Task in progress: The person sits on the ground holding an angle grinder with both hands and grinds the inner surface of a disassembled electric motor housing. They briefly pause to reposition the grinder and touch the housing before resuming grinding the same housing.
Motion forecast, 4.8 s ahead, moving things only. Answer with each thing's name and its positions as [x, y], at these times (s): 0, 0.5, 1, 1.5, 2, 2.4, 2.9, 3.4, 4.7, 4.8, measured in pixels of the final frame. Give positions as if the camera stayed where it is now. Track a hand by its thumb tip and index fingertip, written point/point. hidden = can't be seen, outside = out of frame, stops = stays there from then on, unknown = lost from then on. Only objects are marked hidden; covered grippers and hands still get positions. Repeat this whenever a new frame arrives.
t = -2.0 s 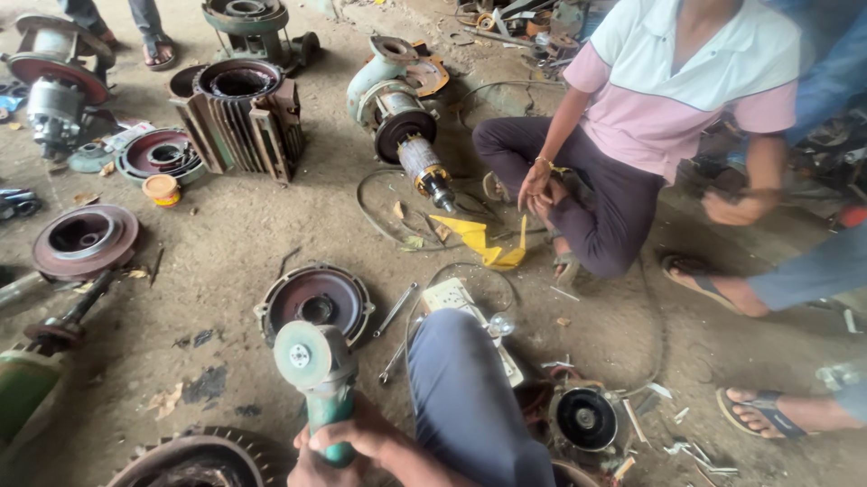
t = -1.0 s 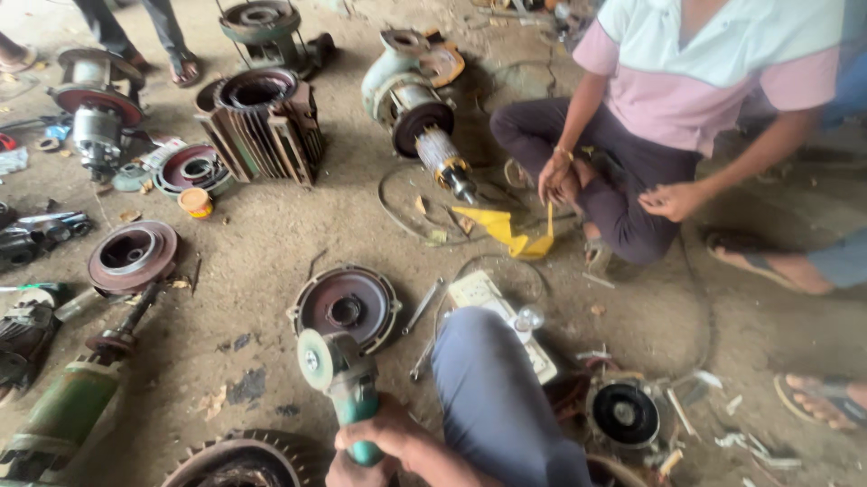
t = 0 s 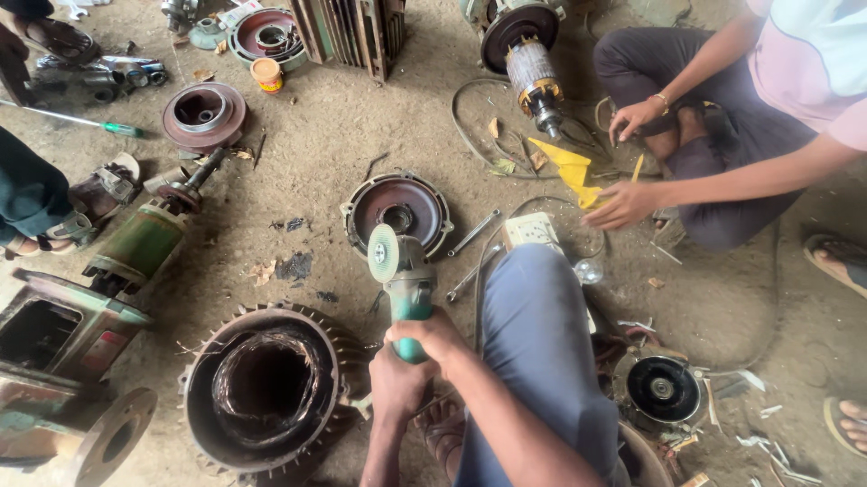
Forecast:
green angle grinder: [408, 291] [403, 297] [410, 300] [411, 309] [364, 388] [355, 399] [373, 394] [347, 425] [285, 410] [289, 403]
left hand: [433, 362]/[410, 350] [431, 370]/[405, 355] [436, 370]/[416, 367] [442, 389]/[414, 366] [398, 451]/[400, 409] [388, 471]/[384, 445] [401, 475]/[394, 445] [393, 473]/[398, 443] [289, 410]/[315, 420] [291, 406]/[318, 418]
right hand: [389, 330]/[389, 323] [383, 333]/[382, 328] [388, 338]/[387, 333] [402, 340]/[400, 338] [368, 429]/[359, 419] [357, 383]/[353, 405] [392, 361]/[373, 390] [351, 469]/[341, 447] [337, 438]/[336, 401] [340, 426]/[342, 390]

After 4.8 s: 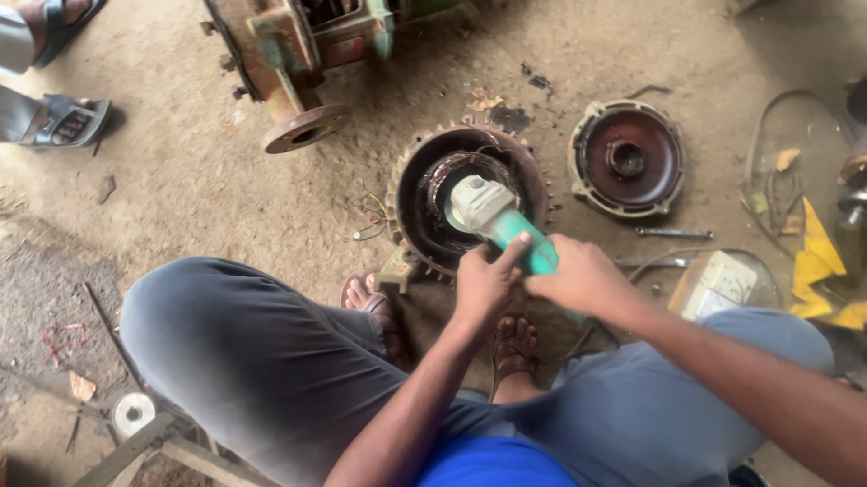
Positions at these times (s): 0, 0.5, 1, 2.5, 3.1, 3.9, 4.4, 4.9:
green angle grinder: [508, 227] [513, 227] [503, 227] [493, 223] stops
right hand: [532, 283]/[546, 257] [537, 277]/[564, 247] [525, 279]/[552, 251] [522, 268]/[544, 241] [522, 268]/[536, 247] [524, 268]/[541, 244] stops

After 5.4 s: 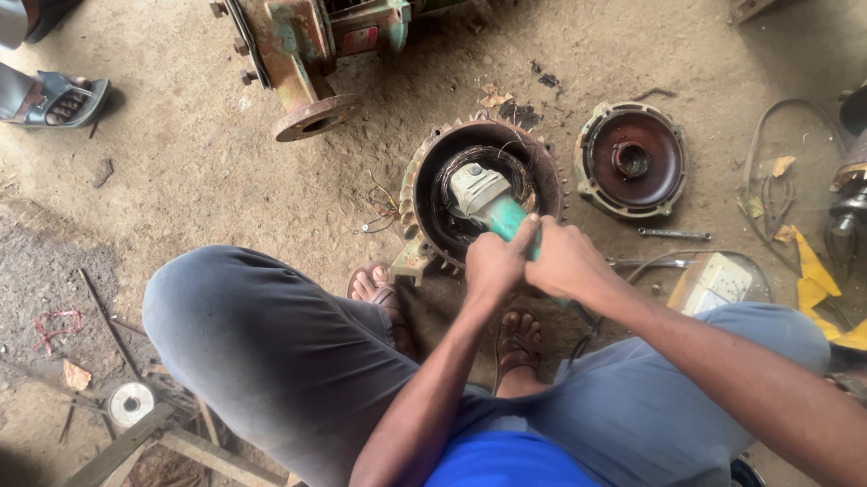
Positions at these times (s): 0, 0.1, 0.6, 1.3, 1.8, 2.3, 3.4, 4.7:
green angle grinder: [501, 212] [501, 212] [499, 212] [499, 212] [500, 211] [499, 212] [497, 210] [484, 217]
left hand: [534, 217]/[517, 257] [534, 217]/[519, 260] [533, 217]/[517, 256] [532, 216]/[513, 255] [532, 216]/[514, 252] [532, 217]/[514, 254] [528, 216]/[507, 253] [512, 230]/[482, 262]
right hand: [535, 260]/[549, 235] [535, 261]/[549, 236] [535, 259]/[548, 235] [531, 256]/[545, 236] [528, 253]/[544, 234] [530, 257]/[543, 233] [524, 258]/[541, 238] [493, 263]/[516, 244]

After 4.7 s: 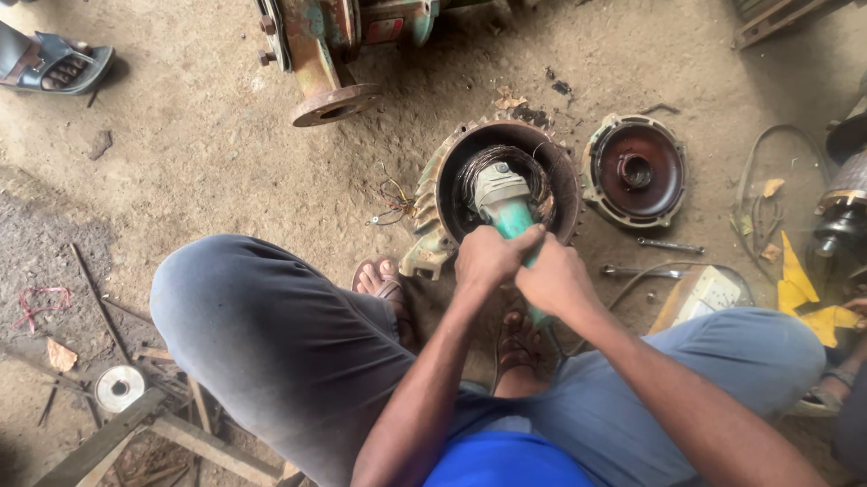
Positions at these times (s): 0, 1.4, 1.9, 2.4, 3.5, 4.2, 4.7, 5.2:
green angle grinder: [511, 216] [514, 218] [516, 216] [516, 213] [519, 206] [521, 201] stops
left hand: [541, 230]/[504, 260] [544, 230]/[505, 258] [547, 229]/[503, 256] [546, 225]/[506, 253] [550, 215]/[506, 244] [551, 211]/[506, 238] stops

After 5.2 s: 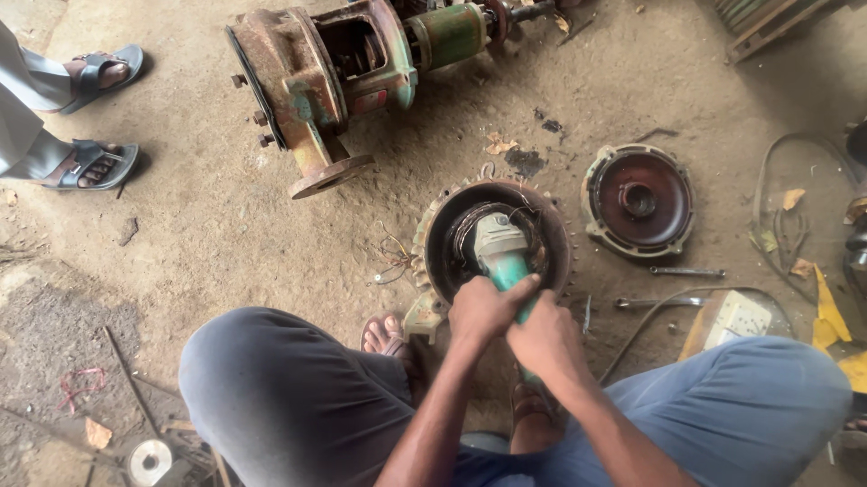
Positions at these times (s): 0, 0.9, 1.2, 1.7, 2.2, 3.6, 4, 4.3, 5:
green angle grinder: [507, 268] [508, 282] [507, 285] [503, 286] [508, 283] [533, 282] [540, 284] [540, 287] [546, 289]
left hand: [535, 279]/[496, 304] [537, 294]/[495, 316] [536, 298]/[498, 321] [532, 297]/[490, 319] [536, 293]/[494, 318] [549, 284]/[507, 307] [558, 287]/[510, 307] [565, 294]/[510, 315] [571, 293]/[519, 313]
right hand: [513, 316]/[539, 303] [513, 336]/[544, 306] [511, 339]/[544, 312] [507, 338]/[537, 314] [514, 338]/[550, 315] [542, 353]/[568, 324] [556, 352]/[574, 325] [550, 354]/[573, 324] [556, 360]/[586, 330]

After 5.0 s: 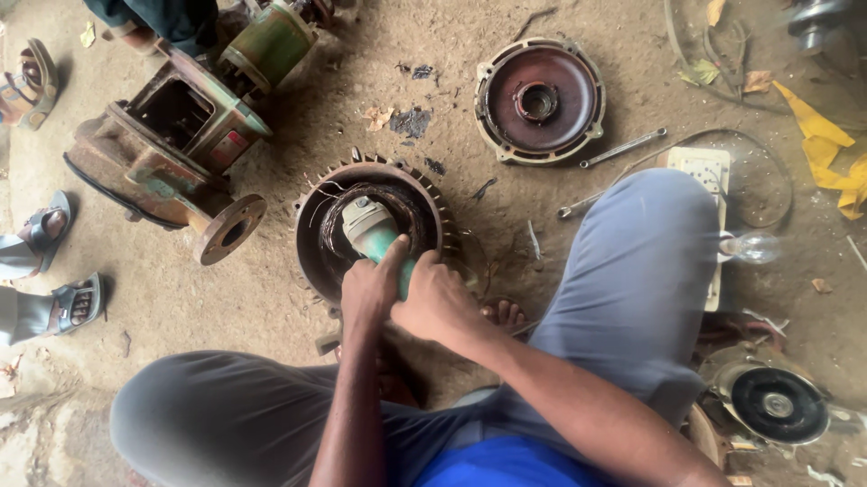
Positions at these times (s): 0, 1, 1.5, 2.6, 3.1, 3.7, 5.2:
green angle grinder: [379, 245] [391, 238] [400, 238] [398, 233] [387, 228] [385, 230] [380, 233]
left hand: [400, 239]/[386, 273] [409, 236]/[397, 272] [421, 233]/[404, 269] [417, 226]/[404, 267] [399, 227]/[400, 264] [395, 230]/[397, 264] [395, 227]/[397, 271]
right hand: [402, 307]/[437, 264] [413, 301]/[442, 261] [421, 297]/[448, 258] [421, 287]/[447, 254] [419, 284]/[443, 247] [423, 285]/[441, 245] [413, 289]/[434, 249]

